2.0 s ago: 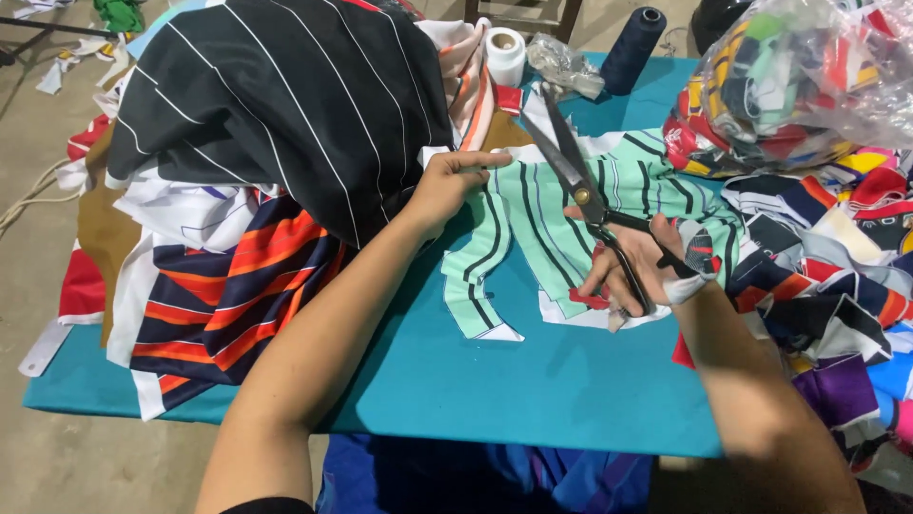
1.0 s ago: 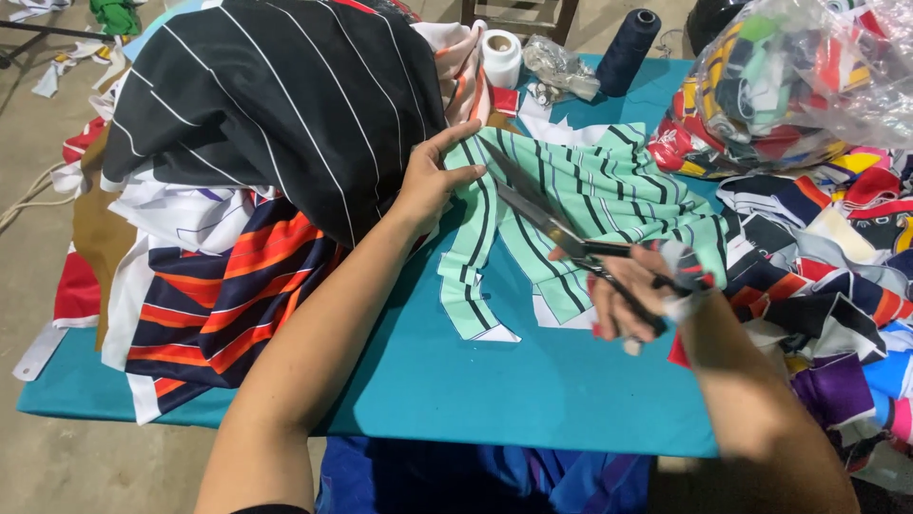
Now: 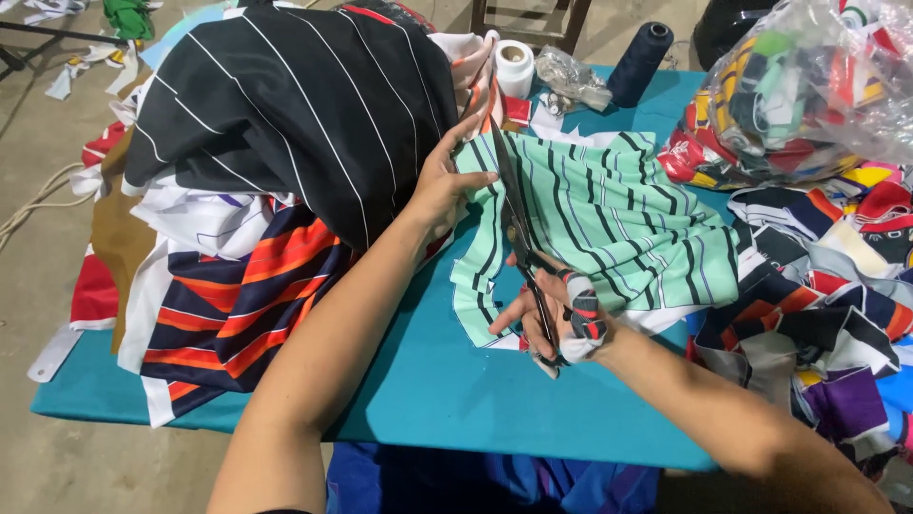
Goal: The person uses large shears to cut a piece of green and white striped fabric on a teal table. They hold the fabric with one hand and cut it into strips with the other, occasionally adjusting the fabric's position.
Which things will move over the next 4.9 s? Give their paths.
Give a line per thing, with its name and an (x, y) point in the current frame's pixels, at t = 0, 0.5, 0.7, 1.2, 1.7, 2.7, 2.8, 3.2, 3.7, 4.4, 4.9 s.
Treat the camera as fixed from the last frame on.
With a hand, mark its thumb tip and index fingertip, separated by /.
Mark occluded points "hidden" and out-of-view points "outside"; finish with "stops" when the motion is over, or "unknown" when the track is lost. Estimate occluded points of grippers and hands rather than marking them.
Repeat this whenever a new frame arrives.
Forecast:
large black-handled shears: (519, 237) (521, 243) (520, 242) (522, 244) (520, 244) (518, 240) (517, 239) (513, 240) (528, 218) (516, 231) (521, 233)
left hand: (499, 178)/(478, 112) (506, 197)/(491, 119) (507, 201)/(488, 120) (513, 210)/(496, 123) (511, 210)/(496, 123) (497, 164)/(491, 115) (491, 164)/(485, 114) (490, 168)/(485, 111) (484, 168)/(474, 106) (491, 175)/(473, 107) (499, 177)/(492, 117)
right hand: (543, 275)/(491, 282) (529, 291)/(509, 272) (529, 291)/(510, 269) (522, 292)/(510, 271) (518, 293)/(508, 271) (531, 311)/(503, 263) (540, 316)/(505, 256) (551, 313)/(504, 258) (590, 249)/(539, 295) (559, 278)/(514, 254) (558, 289)/(509, 259)

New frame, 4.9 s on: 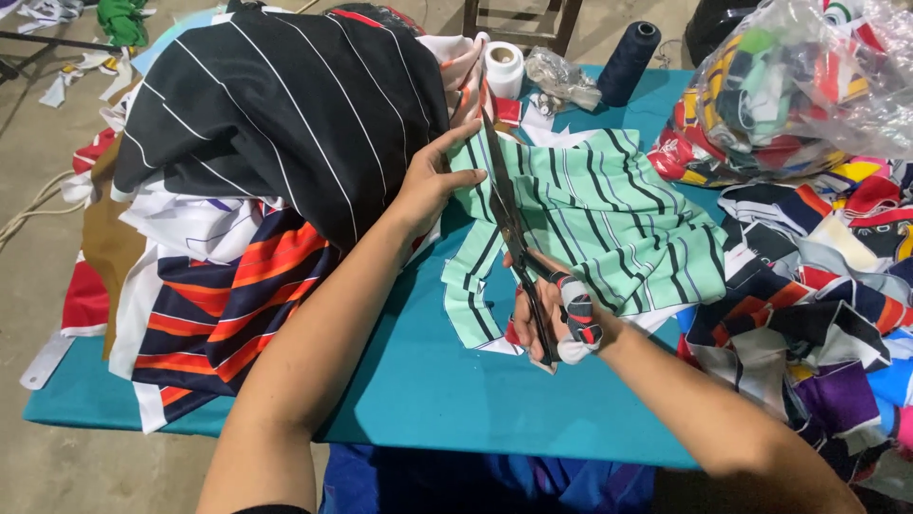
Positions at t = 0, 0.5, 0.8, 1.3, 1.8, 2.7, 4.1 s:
right hand: (549, 291)/(501, 262) (549, 293)/(499, 262) (559, 275)/(500, 280) (553, 287)/(500, 261) (551, 295)/(499, 259) (535, 302)/(499, 261) (523, 303)/(497, 264)

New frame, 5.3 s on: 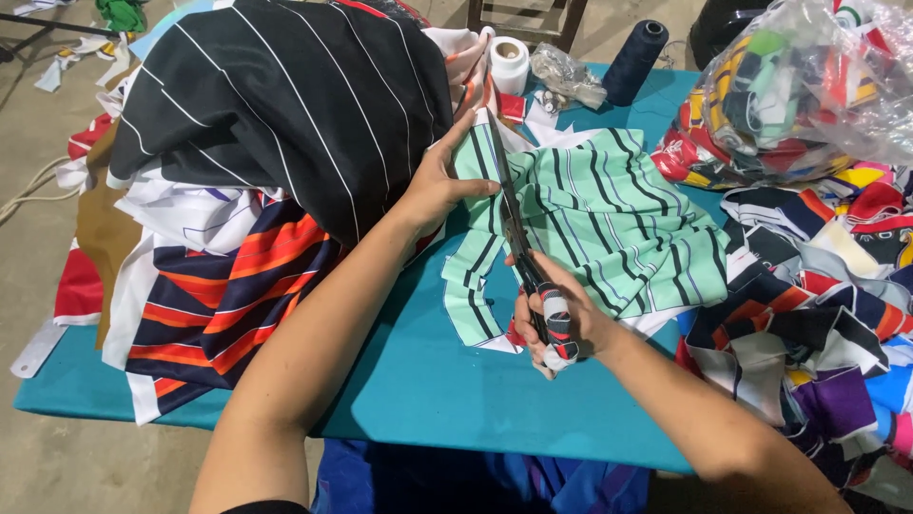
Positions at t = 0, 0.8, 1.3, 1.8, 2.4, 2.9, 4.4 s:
left hand: (503, 193)/(478, 106) (504, 201)/(479, 108) (509, 203)/(483, 104) (512, 208)/(484, 117) (517, 212)/(490, 117) (485, 143)/(480, 156) (480, 151)/(478, 173)

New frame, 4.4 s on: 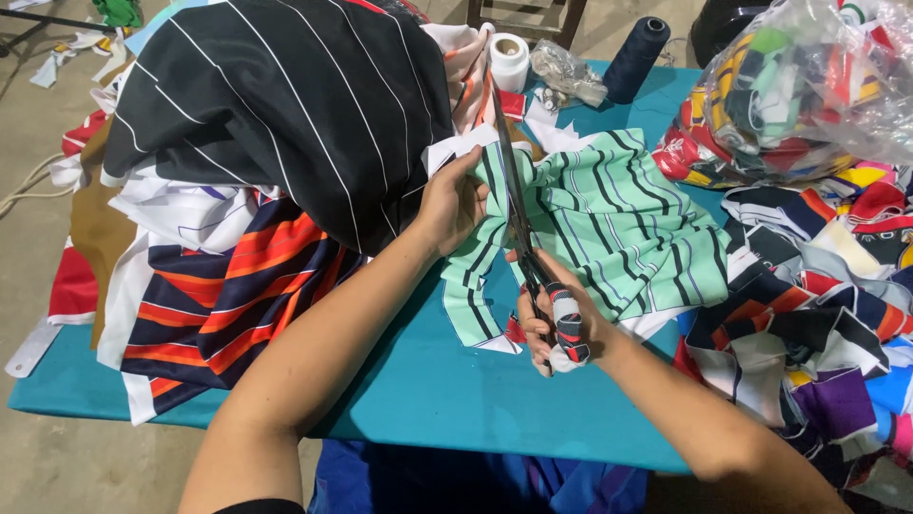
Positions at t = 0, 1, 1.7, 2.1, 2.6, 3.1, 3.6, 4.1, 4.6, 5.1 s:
left hand: (480, 152)/(477, 174) (484, 151)/(478, 173) (483, 158)/(491, 171) (484, 159)/(494, 171) (492, 158)/(498, 172) (477, 146)/(479, 152) (486, 157)/(475, 165) (494, 167)/(496, 166) stops

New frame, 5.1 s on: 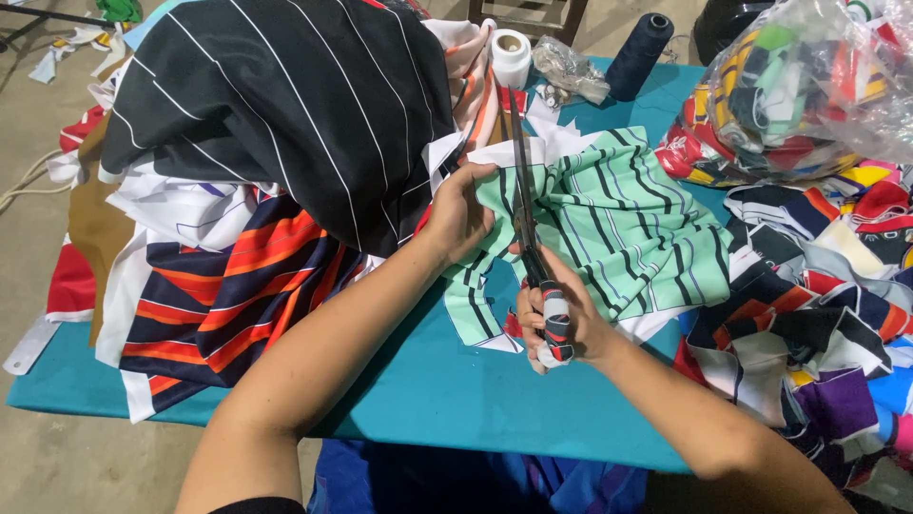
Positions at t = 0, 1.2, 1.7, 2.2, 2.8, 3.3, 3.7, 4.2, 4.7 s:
large black-handled shears: (525, 228) (526, 228) (552, 208) (574, 219) stops
mint green striped fabric: (616, 221) (616, 221) (636, 224) stops
mint green striped fabric strip: hidden (499, 200) (509, 210) (537, 219) stops
left hand: (497, 168)/(498, 169) (501, 177)/(501, 181) (525, 199)/(520, 202) (547, 239)/(549, 228) (549, 238)/(535, 236) (547, 241)/(532, 238) (548, 237)/(535, 241) (550, 237)/(536, 241) (545, 245)/(531, 240)
right hand: (532, 299)/(509, 252) (530, 300)/(512, 246) (555, 281)/(558, 222) (659, 224)/(706, 165) (643, 328)/(645, 280) (773, 307)/(803, 261) (726, 244)/(731, 212) (712, 237)/(686, 202) (648, 322)/(631, 266)

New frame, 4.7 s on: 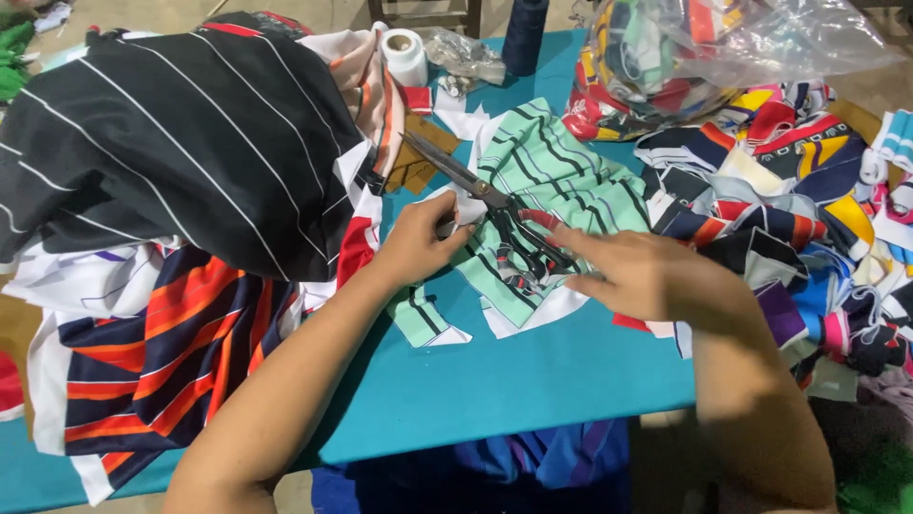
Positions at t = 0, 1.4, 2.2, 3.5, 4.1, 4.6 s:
mint green striped fabric strip: (464, 210) (451, 235) (452, 227) (532, 207) (446, 217) (442, 224)
left hand: (471, 229)/(456, 229) (507, 303)/(539, 306) (496, 261)/(516, 251) (490, 245)/(495, 244) (438, 248)/(435, 174) (412, 246)/(420, 235)
right hand: (572, 282)/(551, 232) (435, 126)/(428, 98) (556, 197)/(545, 140) (594, 150)/(596, 143) (558, 212)/(572, 166) (499, 225)/(474, 229)

